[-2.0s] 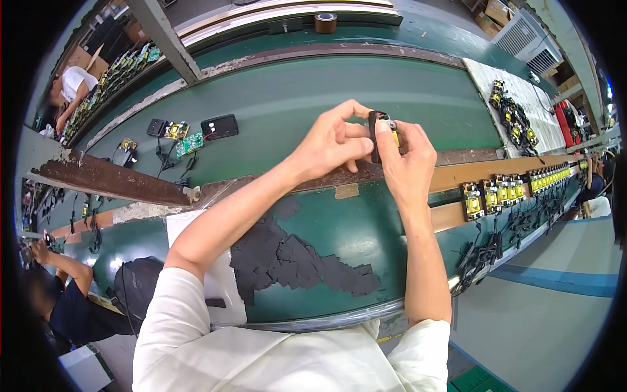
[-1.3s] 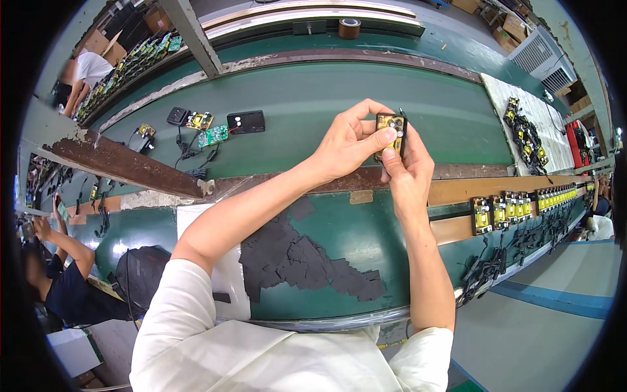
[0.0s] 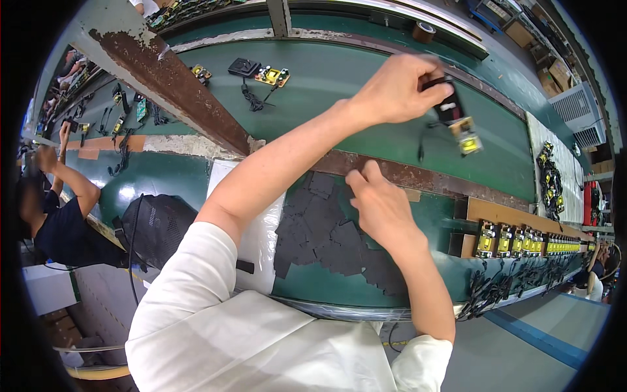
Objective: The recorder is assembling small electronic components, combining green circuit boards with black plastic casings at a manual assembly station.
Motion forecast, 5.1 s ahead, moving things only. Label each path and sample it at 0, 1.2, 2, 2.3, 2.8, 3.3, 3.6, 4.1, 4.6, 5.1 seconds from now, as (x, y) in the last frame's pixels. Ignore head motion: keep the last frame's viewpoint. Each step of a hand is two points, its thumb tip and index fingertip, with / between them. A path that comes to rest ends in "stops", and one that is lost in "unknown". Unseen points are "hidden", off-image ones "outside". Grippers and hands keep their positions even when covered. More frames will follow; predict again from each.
black power adapter with circuit board: (455, 116) (452, 148) (466, 148) (449, 129) (460, 138) (507, 235) (480, 238) (515, 237) (549, 237) (552, 241)
row of open black power adapters: (534, 242) (534, 242) (534, 242) (534, 242) (534, 242) (534, 242) (534, 242) (552, 240) (571, 241) (572, 253)
left hand: (443, 89)/(430, 84) (456, 147)/(454, 146) (456, 152)/(459, 141) (448, 126)/(445, 114) (440, 138)/(443, 127) (427, 155)/(431, 155) (427, 154)/(430, 155) (424, 154)/(428, 156) (423, 156)/(427, 157) (422, 203)/(433, 187)
right hand: (359, 203)/(352, 186) (479, 146)/(469, 139) (459, 142)/(466, 141) (447, 140)/(454, 126) (458, 142)/(451, 136) (495, 237)/(516, 233) (472, 240)/(488, 236) (512, 239)/(521, 238) (545, 234)/(552, 235) (395, 174)/(408, 155)

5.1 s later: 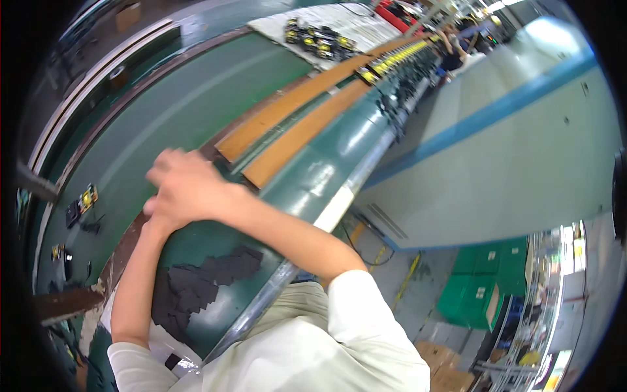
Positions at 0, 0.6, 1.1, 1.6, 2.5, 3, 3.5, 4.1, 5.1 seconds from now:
left hand: (204, 192)/(203, 171) (232, 195)/(237, 160) (202, 184)/(206, 149) (190, 185)/(191, 150) (203, 181)/(208, 148) (194, 171)/(197, 143) (221, 194)/(217, 156) (208, 211)/(203, 176) (223, 204)/(225, 168)
right hand: (157, 207)/(157, 182) (176, 200)/(177, 182) (182, 208)/(180, 182) (175, 206)/(167, 176) (171, 192)/(167, 172) (162, 191)/(164, 185) (170, 195)/(174, 186) (172, 214)/(168, 190) (165, 217)/(161, 191)

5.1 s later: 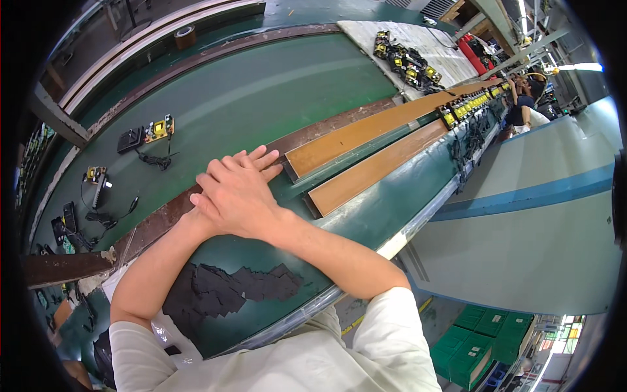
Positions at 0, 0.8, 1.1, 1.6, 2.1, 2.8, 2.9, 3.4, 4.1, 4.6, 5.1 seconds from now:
black power adapter with circuit board: hidden hidden hidden (336, 56) (227, 115) (234, 108) (228, 111) (214, 113) (167, 97) (294, 118) (296, 93)
black power adapter with circuit board: hidden (384, 44) (380, 45) (329, 52) (205, 154) (189, 158) (189, 158) (189, 158) (203, 160) (316, 124) (315, 91)
pair of black power adapters with circuit boards: hidden (402, 57) (395, 56) (349, 62) (283, 124) (269, 108) (259, 115) (242, 124) (388, 88) (395, 132) (458, 158)
right hand: (200, 201)/(204, 172) (383, 72)/(409, 58) (381, 68)/(401, 52) (340, 74)/(348, 47) (267, 147)/(267, 95) (247, 122)/(264, 102) (242, 129)/(258, 108) (226, 151)/(230, 122) (374, 96)/(404, 72) (382, 141)/(409, 121) (457, 162)/(473, 150)

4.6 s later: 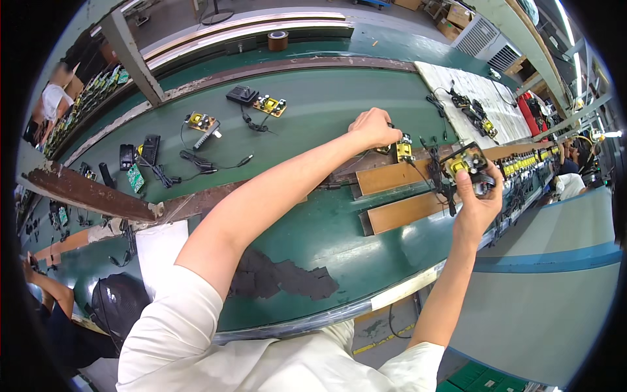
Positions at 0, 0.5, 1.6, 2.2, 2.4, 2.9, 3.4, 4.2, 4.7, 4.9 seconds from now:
black power adapter with circuit board: (257, 101) (257, 101) (257, 101) (257, 101) (257, 101) (257, 101) (257, 101) (284, 101) (278, 107) (280, 101)
black power adapter with circuit board: (386, 139) (400, 119) (411, 241) (419, 215) (405, 213) (379, 215) (373, 229) (418, 210) (433, 210) (433, 210)
black power adapter with circuit board: (403, 149) (417, 121) (452, 262) (444, 221) (430, 216) (410, 210) (413, 215) (435, 204) (442, 205) (442, 205)
pair of black power adapters with circuit boards: (467, 168) (506, 197) hidden (452, 201) (452, 201) (452, 201) (452, 201) (452, 201) (460, 198) (460, 198)
left hand: (400, 136)/(383, 126) (423, 124)/(408, 112) (449, 277)/(454, 227) (445, 227)/(448, 196) (428, 226)/(431, 199) (388, 215)/(394, 194) (370, 219)/(380, 192) (261, 98)/(266, 84) (274, 103)/(269, 90) (282, 87)/(280, 80)
right hand: (460, 171)/(480, 161) (507, 198)/(518, 192) (445, 176)/(456, 180) (455, 232)/(441, 215) (431, 228)/(425, 217) (419, 206)/(415, 207) (372, 238)/(374, 223) (414, 224)/(430, 208) (297, 271)/(290, 250) (264, 287)/(249, 267)

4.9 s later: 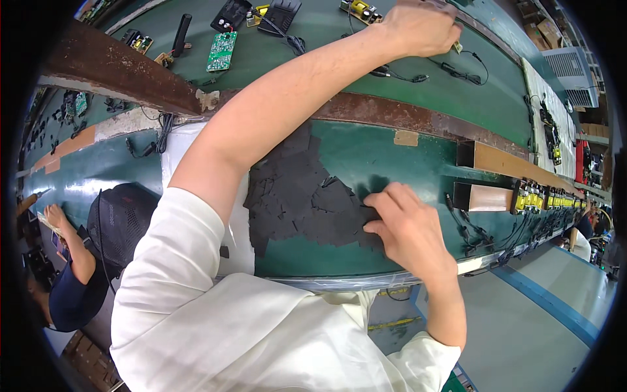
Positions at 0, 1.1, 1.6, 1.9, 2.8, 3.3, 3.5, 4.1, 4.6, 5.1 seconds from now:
black power adapter with circuit board: (449, 39) (500, 90) (501, 83) (493, 94) (499, 92) (585, 181) (513, 189) (511, 194) stops
black power adapter with circuit board: (362, 12) (362, 12) (362, 12) (362, 12) (362, 12) (362, 12) (401, 18) (462, 63) (477, 68) (502, 110)
small black insulating sheet: hidden hidden hidden hidden hidden hidden hidden (363, 181) (477, 92) (487, 104)
left hand: (448, 26)/(440, 17) (504, 78)/(498, 82) (495, 71)/(492, 59) (485, 71)/(490, 61) (499, 89)/(496, 75) (460, 86)/(461, 74) (416, 60)/(413, 57) (452, 24)/(453, 17) (468, 74)/(470, 59) (506, 110)/(496, 103)
right hand: (378, 224)/(372, 200) (531, 101)/(528, 88) (503, 93)/(495, 90) (491, 94)/(476, 95) (483, 93)/(487, 73) (574, 182)/(585, 179) (522, 191)/(530, 180) (357, 177)/(373, 170) (481, 94)/(483, 92) (529, 107)/(518, 98)

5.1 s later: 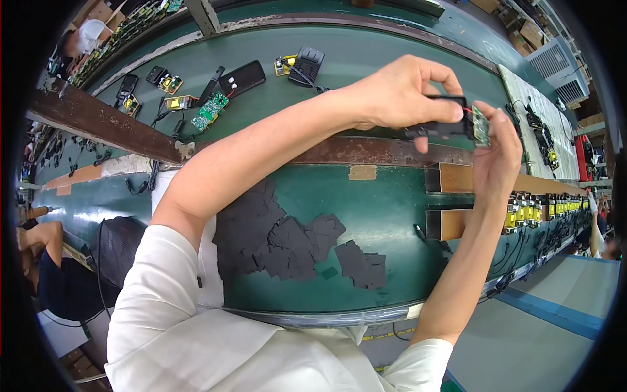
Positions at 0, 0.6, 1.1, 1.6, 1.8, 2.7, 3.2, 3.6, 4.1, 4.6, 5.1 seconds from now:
black power adapter with circuit board: (453, 119) (449, 117) (464, 112) (450, 96) (454, 97) (495, 211) (487, 209) stops
black power adapter with circuit board: (300, 66) (300, 66) (300, 66) (300, 66) (300, 66) (342, 36) (368, 76) (385, 11) (385, 56) (399, 59) (406, 70)
small black insulating sheet: hidden hidden hidden hidden hidden hidden hidden hidden (326, 223) (350, 184) (416, 130)
left hand: (461, 117)/(453, 114) (440, 90)/(443, 77) (457, 116)/(456, 98) (451, 93)/(450, 80) (458, 97)/(458, 84) (364, 74)/(367, 47) (391, 40)/(379, 38) (370, 4)/(373, 10) (390, 53)/(395, 49) (405, 60)/(409, 47) (416, 73)/(423, 57)
right hand: (498, 109)/(485, 105) (466, 113)/(446, 113) (455, 104)/(471, 95) (438, 108)/(450, 84) (445, 109)/(453, 87) (499, 213)/(502, 205) (329, 226)/(330, 206) (326, 220)/(334, 203) (330, 224)/(338, 207) (356, 187)/(365, 185) (413, 129)/(408, 118)

